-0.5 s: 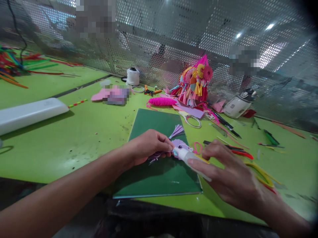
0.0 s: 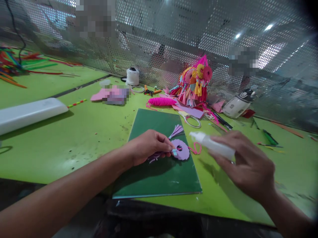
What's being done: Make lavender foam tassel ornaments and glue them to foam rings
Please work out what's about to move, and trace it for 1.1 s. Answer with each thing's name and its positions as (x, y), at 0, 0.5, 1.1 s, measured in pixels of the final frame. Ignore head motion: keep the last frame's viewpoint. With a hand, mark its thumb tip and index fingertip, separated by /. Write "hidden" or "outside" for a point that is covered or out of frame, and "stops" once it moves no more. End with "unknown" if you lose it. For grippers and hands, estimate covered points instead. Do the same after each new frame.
white glue bottle: (214, 145) (209, 139) (209, 139)
right hand: (212, 151)/(210, 137) (188, 159)/(183, 151) (177, 154)/(175, 150)

